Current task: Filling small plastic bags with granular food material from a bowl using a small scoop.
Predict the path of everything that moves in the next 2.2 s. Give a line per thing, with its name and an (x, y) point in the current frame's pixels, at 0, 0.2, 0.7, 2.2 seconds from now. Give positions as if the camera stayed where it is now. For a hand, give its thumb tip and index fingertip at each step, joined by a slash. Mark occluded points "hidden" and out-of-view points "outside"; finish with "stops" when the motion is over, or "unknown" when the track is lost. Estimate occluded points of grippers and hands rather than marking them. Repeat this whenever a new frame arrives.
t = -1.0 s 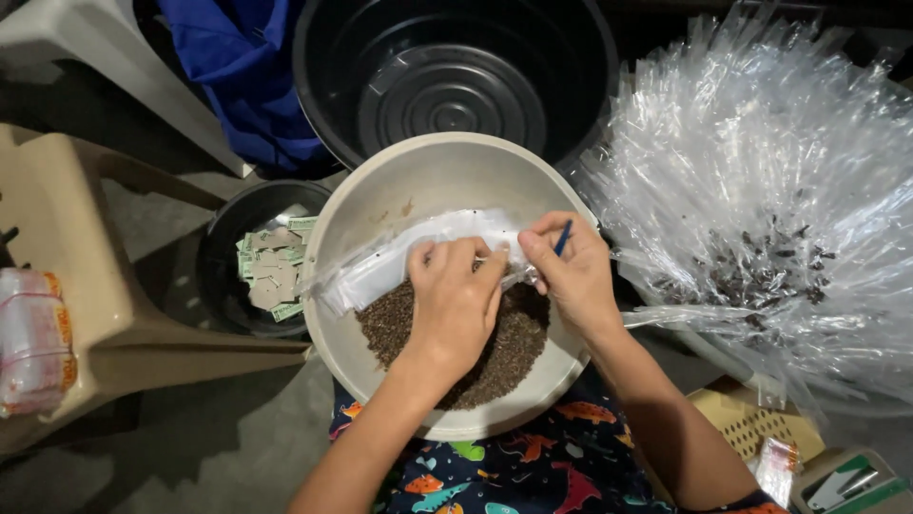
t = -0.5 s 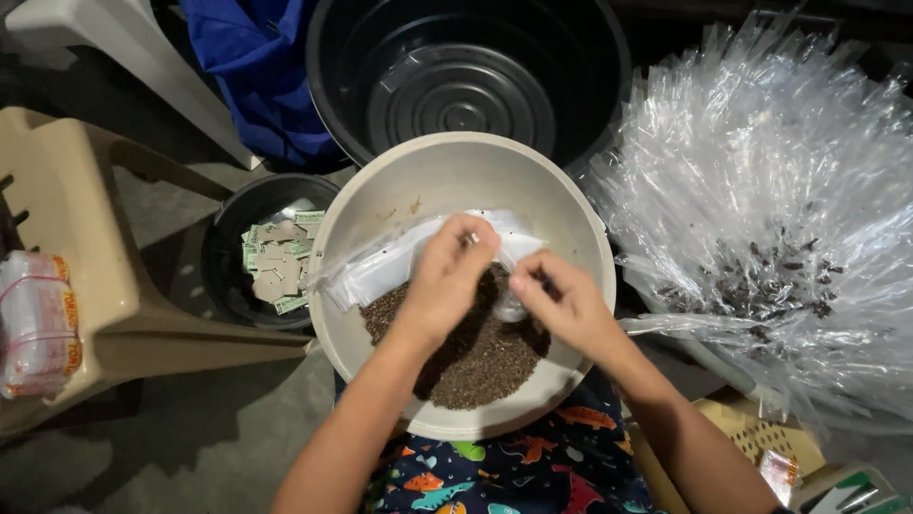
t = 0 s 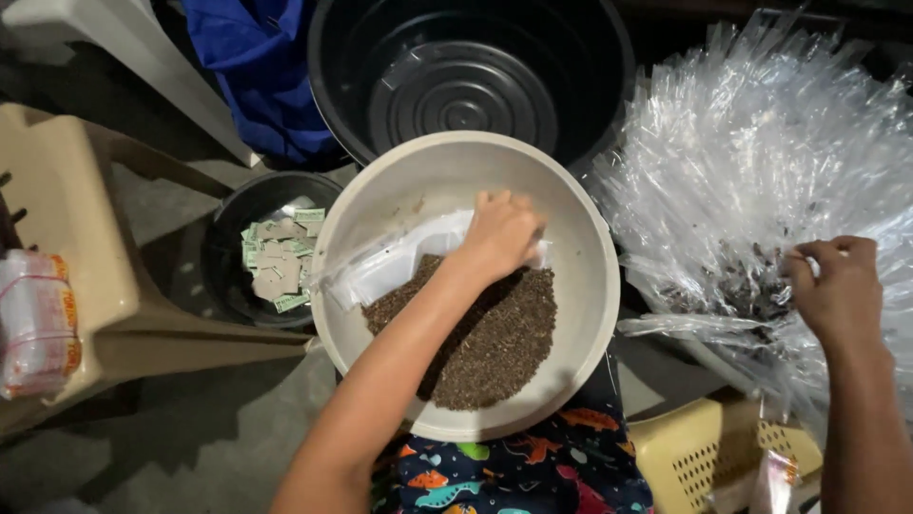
small empty clear plastic bag: hidden (519, 253) (434, 268) (471, 284)
left hand: (539, 247)/(539, 240) (525, 234)/(516, 245) (482, 269)/(479, 260) (458, 242)/(472, 238)
right hand: (788, 254)/(801, 245) (788, 238)/(776, 231) (463, 289)/(460, 287) (575, 258)/(576, 261)

